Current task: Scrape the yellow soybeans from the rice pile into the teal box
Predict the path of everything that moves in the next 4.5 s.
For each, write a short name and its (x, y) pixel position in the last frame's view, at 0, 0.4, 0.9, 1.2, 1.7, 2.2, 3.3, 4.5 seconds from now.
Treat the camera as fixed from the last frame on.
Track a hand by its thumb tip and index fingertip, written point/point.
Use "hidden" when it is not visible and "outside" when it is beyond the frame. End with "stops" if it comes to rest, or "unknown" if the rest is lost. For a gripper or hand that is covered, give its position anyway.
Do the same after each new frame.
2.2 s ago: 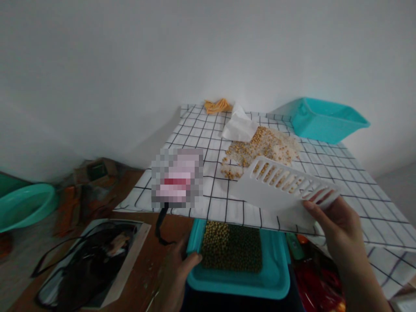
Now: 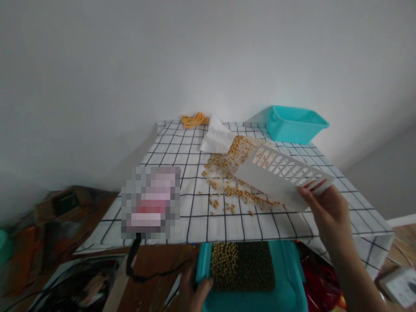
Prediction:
white slotted plastic scraper: (281, 177) (270, 192) (249, 199) (244, 201) (232, 215) (282, 198) (269, 161) (270, 188)
teal box with beans: (251, 279) (246, 278) (220, 282) (219, 281) (220, 279) hidden (259, 278) (259, 279)
left hand: (204, 271)/(203, 258) (201, 272)/(198, 257) (181, 270)/(179, 249) (180, 268)/(182, 257) (180, 266)/(186, 253) unknown
right hand: (299, 190)/(302, 188) (290, 204)/(290, 201) (269, 211)/(269, 210) (263, 211)/(263, 211) (257, 220)/(256, 221) (302, 212)/(303, 207) (289, 173)/(290, 175) (290, 198)/(290, 197)

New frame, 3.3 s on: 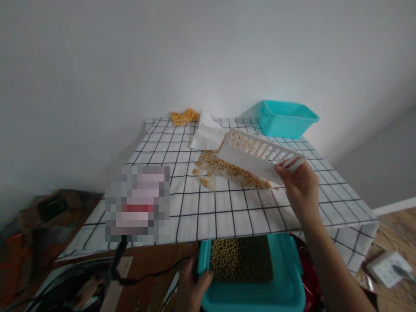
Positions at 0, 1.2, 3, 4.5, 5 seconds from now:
white slotted plastic scraper: (259, 157) (260, 184) hidden (306, 212) (306, 211)
right hand: (278, 168)/(279, 170) (280, 193)/(280, 192) unknown

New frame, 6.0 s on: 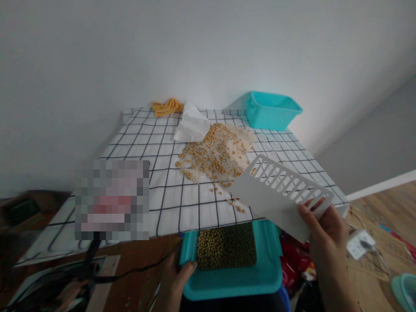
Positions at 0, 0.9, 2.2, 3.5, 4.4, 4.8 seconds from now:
white slotted plastic scraper: (281, 196) (278, 203) (280, 190) (255, 180) (249, 180) (246, 184)
right hand: (299, 207)/(304, 207) (303, 209)/(302, 205) (298, 198)/(300, 199) (273, 193)/(275, 192) (267, 193)/(270, 194) (265, 196)/(267, 196)

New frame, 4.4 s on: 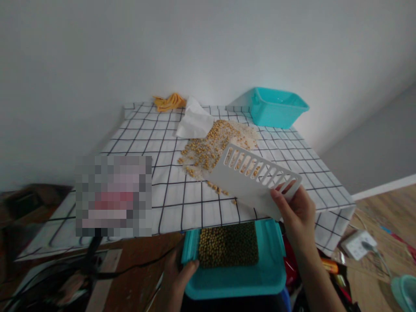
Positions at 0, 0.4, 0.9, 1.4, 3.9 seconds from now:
white slotted plastic scraper: (254, 179) (250, 183) (242, 184) (246, 187) (240, 159)
right hand: (273, 193)/(276, 193) (271, 195)/(273, 195) (265, 193)/(266, 195) (268, 197)/(270, 199) (259, 167)/(260, 167)

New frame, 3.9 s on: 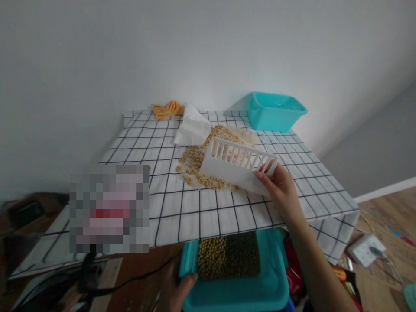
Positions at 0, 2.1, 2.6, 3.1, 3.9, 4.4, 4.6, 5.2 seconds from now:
white slotted plastic scraper: (239, 166) (230, 199) (232, 197) (237, 180) (240, 171) (247, 165) (244, 167) (235, 179)
right hand: (258, 174)/(259, 174) (255, 197)/(257, 195) (257, 194)/(257, 190) (259, 183)/(256, 176) (261, 178)/(260, 174) (266, 176)/(266, 175) (264, 177)/(264, 177) (258, 184)/(259, 184)

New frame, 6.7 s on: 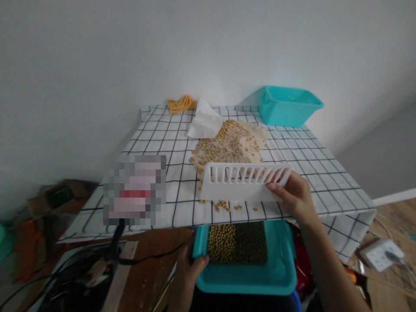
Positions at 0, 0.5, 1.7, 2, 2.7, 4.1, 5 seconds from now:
white slotted plastic scraper: (244, 182) (241, 187) (242, 185) (242, 184) (241, 182) (247, 173) (245, 185)
right hand: (267, 185)/(266, 186) (266, 188)/(267, 189) (266, 186)/(267, 185) (266, 185)/(267, 185) (266, 183)/(265, 182) (270, 178)/(271, 173) (267, 185)/(265, 178)

